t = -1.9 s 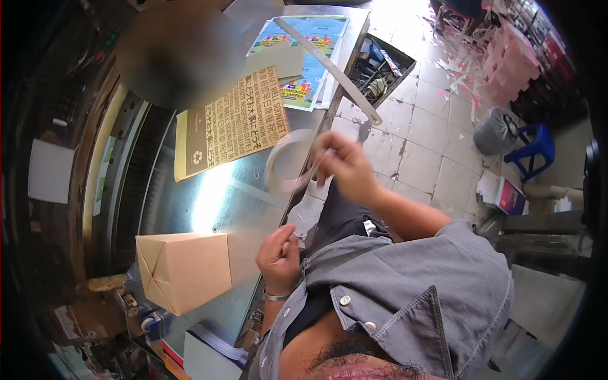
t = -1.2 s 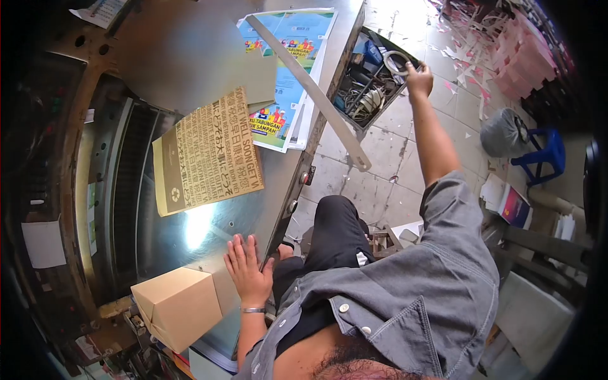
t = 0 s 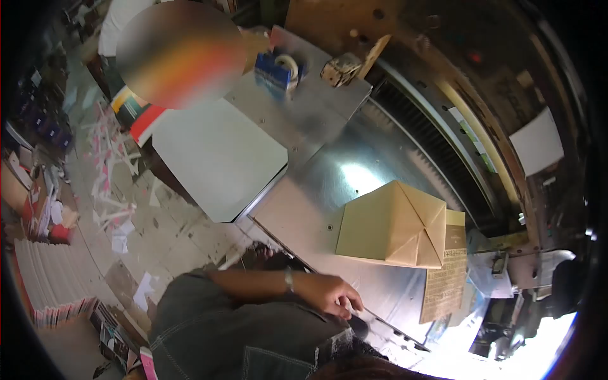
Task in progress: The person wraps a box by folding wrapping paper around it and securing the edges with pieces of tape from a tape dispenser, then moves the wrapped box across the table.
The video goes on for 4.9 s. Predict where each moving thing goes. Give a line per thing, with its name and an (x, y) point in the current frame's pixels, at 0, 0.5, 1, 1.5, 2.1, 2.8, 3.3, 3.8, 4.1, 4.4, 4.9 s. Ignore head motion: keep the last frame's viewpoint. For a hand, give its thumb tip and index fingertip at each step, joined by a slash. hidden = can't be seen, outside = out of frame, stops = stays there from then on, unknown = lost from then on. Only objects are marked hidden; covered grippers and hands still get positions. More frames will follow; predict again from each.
blue tape dispenser: (276, 73) (276, 73) (276, 73) (288, 83) (344, 133) (342, 141) (342, 171) stops
strip of clear tape: hidden hidden hidden hidden hidden hidden hidden (347, 206) (343, 227) (338, 223) (330, 226)
left hand: (348, 322)/(360, 311) (268, 90)/(270, 75) (252, 84)/(241, 67) (263, 80)/(268, 70) (316, 150)/(328, 132) (326, 170)/(330, 165) (329, 176)/(341, 194) (333, 190)/(343, 204) (340, 193)/(344, 202) (345, 199)/(343, 203) (333, 202)/(332, 205)
right hand: (382, 336)/(382, 332) (371, 251)/(393, 251) (393, 261)/(404, 263) (401, 260)/(403, 260) (361, 260)/(363, 260) (346, 154)/(347, 158) (341, 179)/(342, 180) (344, 215)/(344, 215) (337, 243)/(335, 244) (331, 244)/(329, 244) (331, 241)/(332, 244)

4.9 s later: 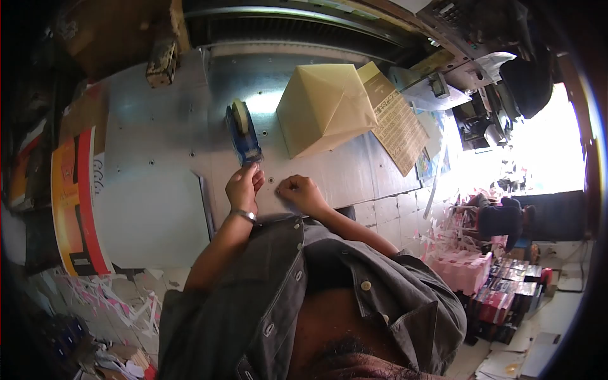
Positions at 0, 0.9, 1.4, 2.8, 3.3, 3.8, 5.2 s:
strip of clear tape: (269, 180) (362, 101) (355, 101) (350, 94) (336, 94) (346, 98) hidden
left hand: (254, 163)/(255, 164) (348, 86)/(342, 83) (342, 89)/(336, 88) (327, 85)/(324, 61) (330, 85)/(326, 63) (323, 82)/(320, 61) (232, 155)/(262, 158)
right hand: (280, 191)/(283, 189) (375, 117)/(378, 123) (369, 115)/(372, 122) (366, 114)/(372, 86) (363, 117)/(340, 98) (380, 146)/(370, 121) (254, 148)/(254, 142)

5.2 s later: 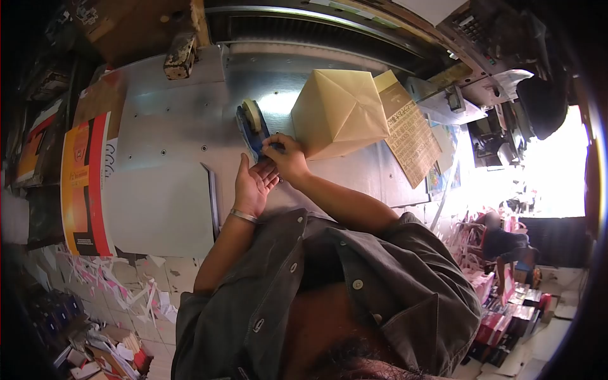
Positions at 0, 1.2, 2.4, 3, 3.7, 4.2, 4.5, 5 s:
strip of clear tape: hidden (290, 184) (291, 150) (343, 90) (341, 92) (340, 92) (339, 92) (336, 95)
left hand: (243, 152)/(273, 158) (264, 155)/(266, 154) (243, 123)/(246, 120) (302, 88)/(273, 57) (299, 86)/(284, 54) (296, 87)/(287, 54) (298, 88)/(292, 55) (296, 90)/(271, 63)
right hand: (265, 147)/(267, 142) (306, 217)/(306, 216) (319, 196)/(319, 195) (382, 110)/(388, 114) (376, 106)/(383, 109) (376, 106)/(385, 108) (375, 107)/(385, 108) (374, 110)/(380, 89)

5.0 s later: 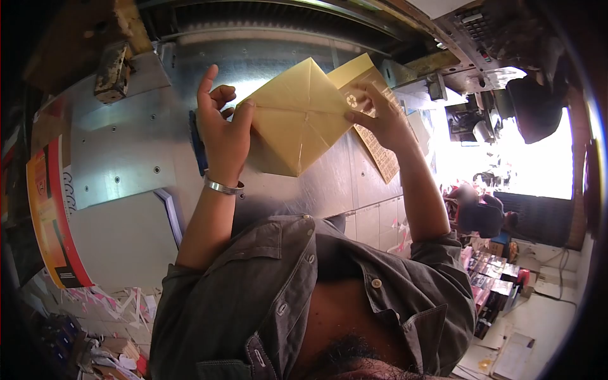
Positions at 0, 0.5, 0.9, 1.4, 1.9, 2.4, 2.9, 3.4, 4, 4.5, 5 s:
brown paper-wrapped box: (297, 117) (297, 117) (297, 117) (297, 117) (297, 117) (297, 117) (297, 117) (297, 117) (324, 132) (310, 148) (321, 140)
strip of clear tape: (300, 110) (309, 112) (317, 113) (317, 113) (317, 113) (317, 113) (317, 113) (317, 113) hidden hidden hidden
left hand: (249, 103)/(216, 71) (246, 106)/(216, 73) (249, 102)/(224, 72) (184, 116)/(190, 91) (307, 148)/(292, 94) unknown
right hand: (347, 116)/(354, 88) (250, 103)/(248, 34) (287, 92)/(295, 34) (208, 103)/(203, 41) (472, 41)/outside (382, 46)/(372, 29) (357, 122)/(361, 117) (369, 112)/(379, 88) (235, 175)/(229, 87) (269, 116)/(290, 51) (484, 230)/(497, 107)

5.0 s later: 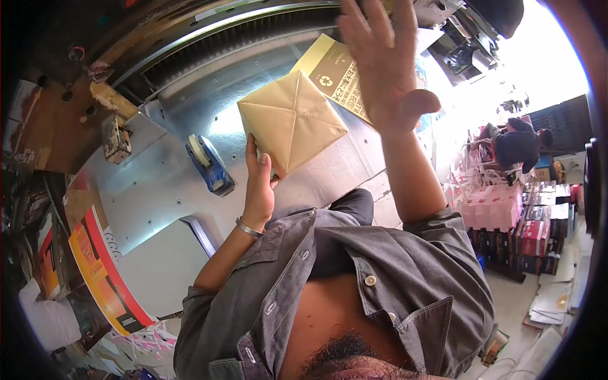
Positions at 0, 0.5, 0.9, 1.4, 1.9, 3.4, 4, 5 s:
brown paper-wrapped box: (290, 122) (295, 114) (302, 116) stops
strip of clear tape: hidden hidden hidden hidden (244, 180) (271, 188) (304, 103) (302, 104)
left hand: (262, 153)/(254, 133) (272, 166)/(283, 153) (217, 197)/(237, 191) (203, 173)/(232, 167) (206, 171)/(230, 165) (225, 170)/(226, 169) (245, 98)/(238, 99) (243, 102)/(237, 106)
right hand: (436, 110)/outside (295, 207)/(231, 167) (231, 176)/(229, 166) (217, 158)/(220, 158) (266, 191)/(265, 193) (312, 208)/(315, 208) (370, 110)/(377, 114) (365, 106)/(364, 113)

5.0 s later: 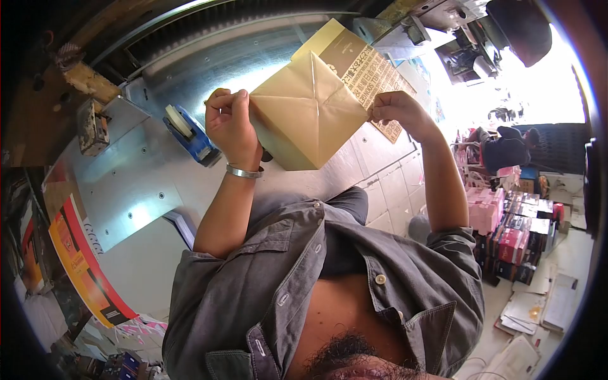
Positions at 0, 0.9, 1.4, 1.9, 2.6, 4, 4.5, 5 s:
left hand: (243, 94)/(235, 98) (243, 92)/(236, 97) (241, 94)/(235, 96) (240, 92)/(235, 97) (238, 95)/(242, 90) (297, 131)/(303, 94) (285, 132)/(279, 94) (266, 123)/(261, 92)
right hand: (377, 112)/(374, 118) (375, 110)/(374, 117) (376, 109)/(374, 118) (374, 113)/(372, 120) (370, 113)/(358, 115) (304, 163)/(319, 98) (324, 165)/(333, 100) (331, 161)/(333, 103)

